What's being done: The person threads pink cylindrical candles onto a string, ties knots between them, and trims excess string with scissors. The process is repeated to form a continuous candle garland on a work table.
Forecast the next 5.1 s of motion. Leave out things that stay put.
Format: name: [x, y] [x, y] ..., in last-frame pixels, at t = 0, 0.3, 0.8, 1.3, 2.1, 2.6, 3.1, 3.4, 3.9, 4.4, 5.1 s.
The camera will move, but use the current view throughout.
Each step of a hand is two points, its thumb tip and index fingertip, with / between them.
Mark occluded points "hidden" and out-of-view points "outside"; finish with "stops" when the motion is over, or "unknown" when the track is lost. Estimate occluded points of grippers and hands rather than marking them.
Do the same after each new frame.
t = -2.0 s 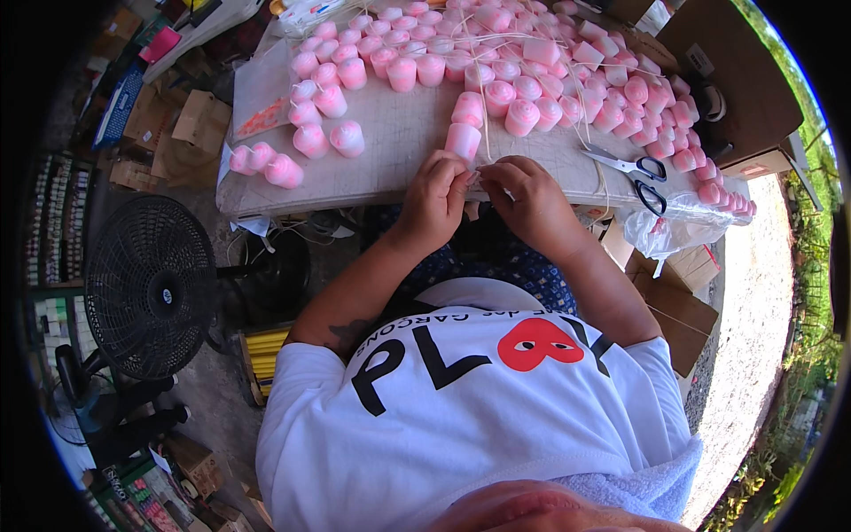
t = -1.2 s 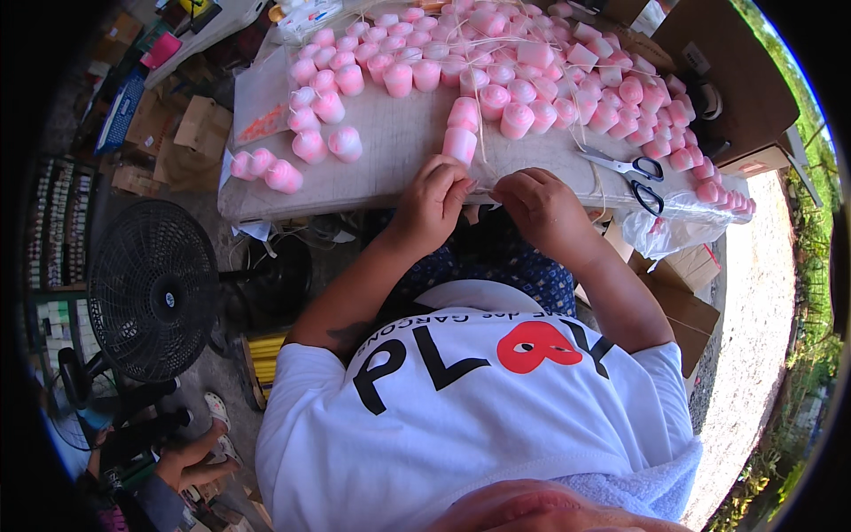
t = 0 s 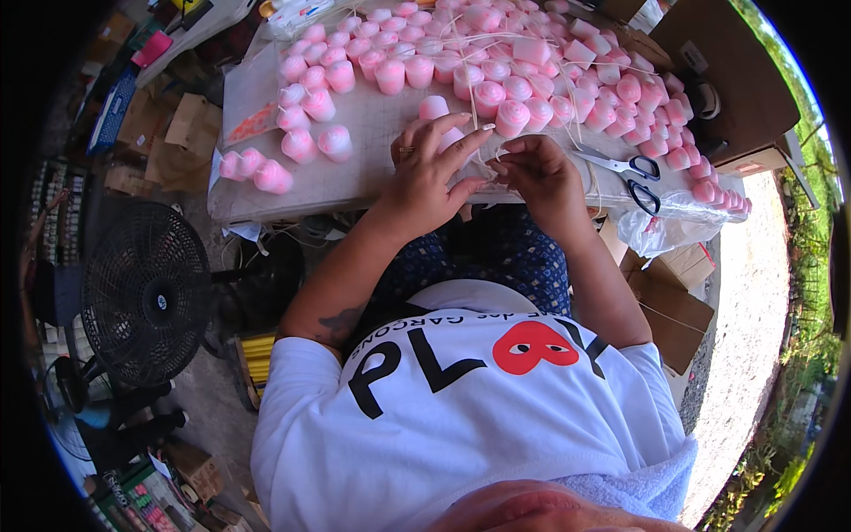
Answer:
pink cylindrical candle: [451, 138] [452, 139] [456, 138] [460, 138] [470, 139] [461, 136] [459, 136] stops
pink cylindrical candle: [433, 110] [433, 108] [432, 110] [437, 111] [455, 112] [449, 112] [441, 108] [441, 108] [448, 110] stops
left hand: [473, 176]/[486, 136] [474, 161]/[486, 148] [472, 159]/[472, 152] [465, 153]/[461, 151] [485, 176]/[484, 162] [473, 160]/[468, 157] [465, 151]/[465, 153] [465, 152]/[462, 153] [474, 165]/[467, 163] stops
right hand: [501, 166]/[506, 148] [496, 170]/[506, 149] [495, 166]/[495, 160] [491, 169]/[494, 163] [507, 165]/[507, 153] [483, 176]/[479, 171] [476, 164]/[474, 161] [480, 167]/[476, 164] [486, 180]/[479, 172] [496, 185]/[498, 163] [500, 184]/[496, 176]

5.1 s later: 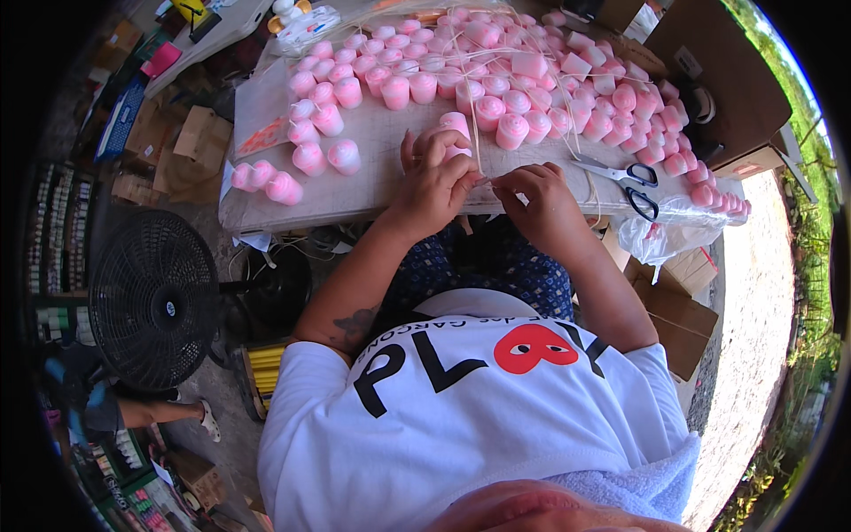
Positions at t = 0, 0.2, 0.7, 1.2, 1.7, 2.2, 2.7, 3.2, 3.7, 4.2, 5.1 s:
pink cylindrical candle: [457, 153] [458, 167] [460, 152] [444, 160] [445, 153] [429, 134] [427, 100] [426, 120] [462, 133] [472, 133] [429, 121]
thin white string: [484, 181] [482, 187] [482, 187] [454, 189] [472, 177] [472, 170] [472, 162] [471, 169] [476, 169] [479, 181] [474, 168]
scissors with dark blue handles: [621, 176] [621, 176] [621, 176] [621, 176] [621, 176] [619, 173] [619, 186] [657, 191] [607, 156] [653, 146] [583, 122]
left hand: [475, 180]/[471, 173] [458, 188]/[473, 169] [436, 174]/[469, 157] [445, 189]/[437, 136] [417, 159]/[436, 120] [459, 147]/[443, 104] [460, 111]/[440, 87] [429, 111]/[441, 102] [487, 161]/[461, 112] [475, 144]/[463, 112] [458, 129]/[443, 110]
right hand: [502, 195]/[498, 187] [517, 198]/[503, 179] [519, 174]/[502, 147] [462, 171]/[453, 143] [506, 158]/[507, 128] [642, 189]/[640, 164] [643, 211]/[638, 182] [652, 228]/[652, 201] [583, 193]/[581, 161] [535, 162]/[534, 131] [537, 169]/[529, 140]

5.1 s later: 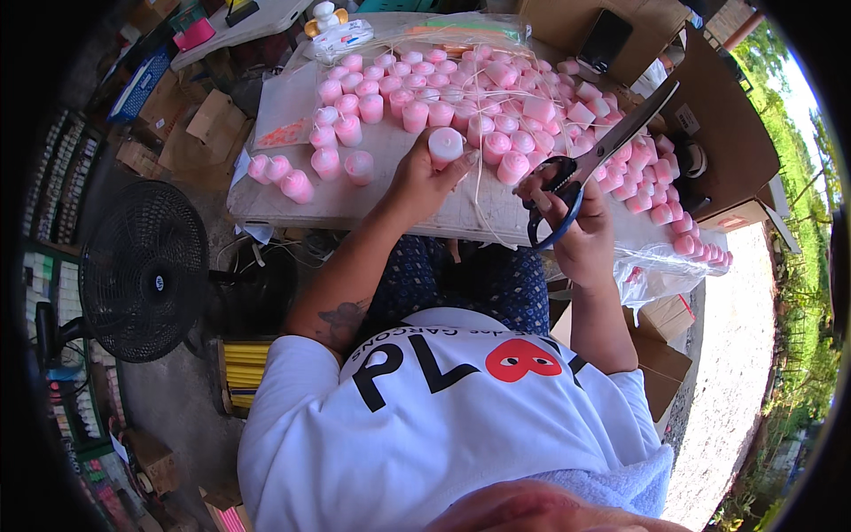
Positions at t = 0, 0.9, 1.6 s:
pink cylindrical candle: [444, 148] [412, 119] [327, 170]
pink cylindrical candle: hidden [443, 145] [417, 136]
thin white string: [477, 197] [431, 136] [385, 148]
scissors with dark blue handles: [582, 168] [541, 200] [584, 224]
left hand: [469, 160]/[458, 140] [408, 103]/[430, 111] [339, 191]/[328, 146]
right hand: [536, 204]/[533, 178] [529, 216]/[512, 231] [579, 245]/[599, 229]

